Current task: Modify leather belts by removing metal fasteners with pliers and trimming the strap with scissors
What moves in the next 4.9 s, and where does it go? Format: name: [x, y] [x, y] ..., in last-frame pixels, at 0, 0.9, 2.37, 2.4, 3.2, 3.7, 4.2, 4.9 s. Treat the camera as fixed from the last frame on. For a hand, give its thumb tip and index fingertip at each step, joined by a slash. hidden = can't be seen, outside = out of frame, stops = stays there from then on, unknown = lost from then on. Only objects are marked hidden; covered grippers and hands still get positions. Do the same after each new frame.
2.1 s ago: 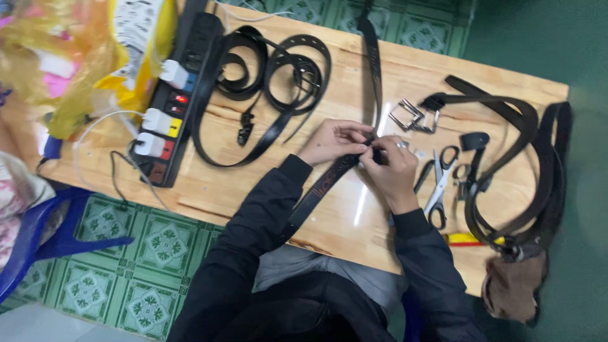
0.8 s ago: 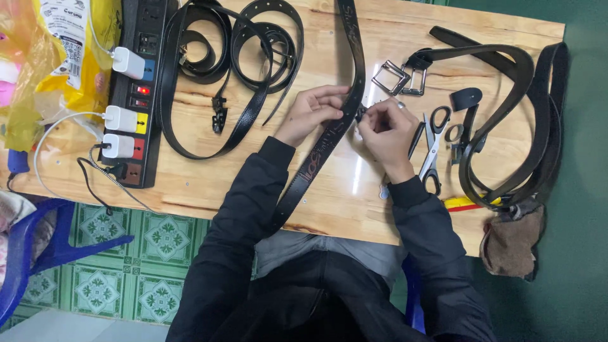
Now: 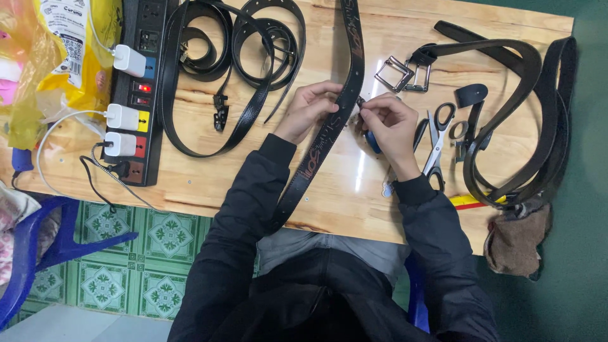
left hand: [341, 110]/[348, 88] [348, 120]/[355, 91] [349, 121]/[356, 94] [349, 120]/[356, 94] [350, 113]/[355, 95] stops
right hand: [363, 109]/[363, 104] [355, 116]/[355, 110] [351, 112]/[353, 111] [351, 112]/[353, 111] [351, 113]/[352, 112] [355, 110]/[372, 95] [354, 111]/[365, 106] [357, 111]/[366, 107]

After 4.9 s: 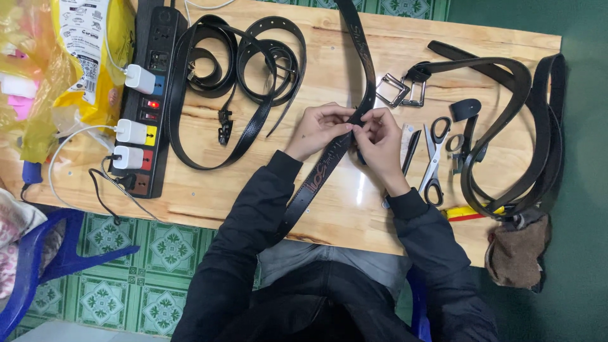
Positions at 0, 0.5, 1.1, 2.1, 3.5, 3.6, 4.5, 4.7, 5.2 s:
black belt with red lettering: [353, 124] [353, 128] [351, 133] [347, 137] [341, 139] stops
left hand: [353, 127]/[355, 110] [348, 129]/[356, 105] [347, 134]/[357, 107] [340, 142]/[326, 142] [337, 144]/[319, 146] stops
right hand: [356, 126]/[365, 122] [357, 128]/[372, 130] [354, 136]/[373, 142] [354, 140]/[362, 147] [349, 138]/[360, 151] stops

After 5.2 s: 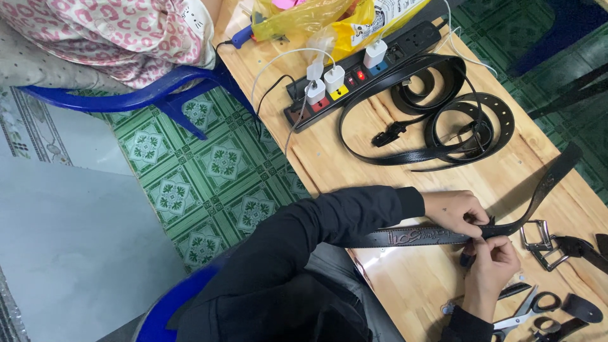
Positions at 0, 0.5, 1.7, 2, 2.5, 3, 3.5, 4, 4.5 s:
black belt with red lettering: [480, 232] [480, 235] [488, 229] [495, 227] [499, 226] [494, 228] [485, 230] [487, 233] [493, 230]
left hand: [479, 234]/[462, 218] [481, 241]/[464, 221] [487, 234]/[492, 223] [488, 234]/[498, 223] [488, 232]/[513, 210] [490, 232]/[525, 206] [481, 230]/[522, 204] [483, 232]/[529, 205] [486, 232]/[530, 203]
right hand: [478, 234]/[483, 253] [478, 237]/[489, 259] [508, 229]/[521, 229] [511, 230]/[525, 230] [510, 232]/[523, 228] [505, 232]/[511, 232] [496, 236]/[504, 238] [492, 239]/[499, 241] [505, 237]/[511, 237]

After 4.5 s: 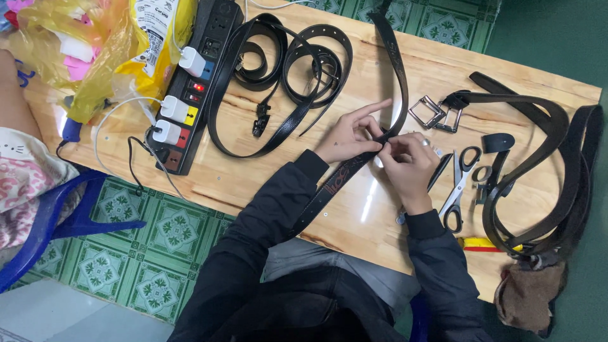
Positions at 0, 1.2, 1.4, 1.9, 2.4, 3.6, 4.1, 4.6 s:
black belt with red lettering: [380, 143] [380, 134] [383, 135] [379, 131] [368, 132] [359, 134] stops
left hand: [378, 147]/[389, 101] [381, 140]/[388, 117] [382, 141]/[389, 119] [378, 134]/[384, 117] [374, 130]/[375, 113] [364, 127]/[366, 110] stops
right hand: [390, 143]/[392, 141] [425, 137]/[417, 133] [423, 135]/[414, 133] [437, 157]/[428, 159] [405, 199]/[397, 198] [404, 188]/[405, 188] [402, 189]/[400, 192] [402, 194]/[401, 197]

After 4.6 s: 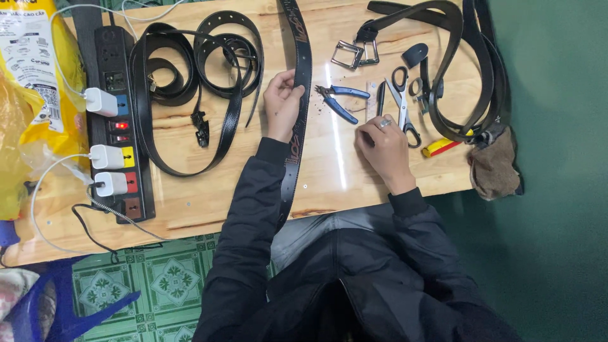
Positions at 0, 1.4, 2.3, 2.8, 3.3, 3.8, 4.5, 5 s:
black belt with red lettering: [301, 95] [300, 95] [286, 87] [298, 99] [300, 98] [308, 84] [314, 72] [318, 71]
blue-handled pliers: [338, 100] [338, 100] [342, 96] [363, 72] [369, 71] [369, 72] [343, 88] [344, 88]
left hand: [301, 88]/[296, 72] [297, 87]/[290, 80] [296, 94]/[291, 87] [289, 90]/[292, 84] [291, 86]/[303, 89] [307, 68]/[313, 68] [312, 68]/[317, 66] [313, 68]/[320, 65]
right hand: [362, 129]/[361, 132] [417, 104]/[415, 99] [339, 110]/[349, 97] [364, 84]/[365, 83] [372, 88]/[373, 81] [365, 76]/[372, 55] [335, 85]/[342, 56] [336, 82]/[343, 55]

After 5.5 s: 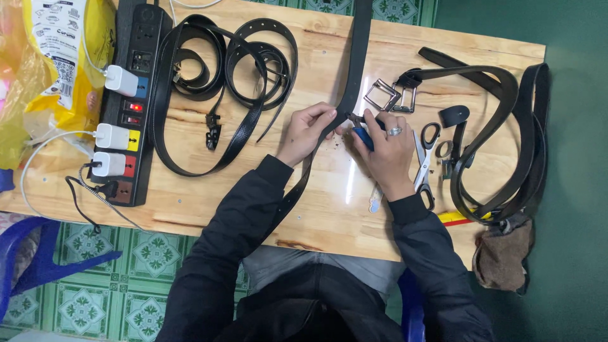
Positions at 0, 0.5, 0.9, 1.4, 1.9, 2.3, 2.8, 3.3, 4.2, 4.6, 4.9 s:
left hand: [336, 113]/[343, 113] [335, 111]/[344, 111] [334, 110]/[343, 110] [340, 115]/[346, 113] [337, 114]/[343, 111] [339, 115]/[344, 111] [342, 120]/[344, 111] [345, 123]/[346, 110] [343, 121]/[346, 111] [346, 122]/[347, 110] [338, 112]/[344, 107]

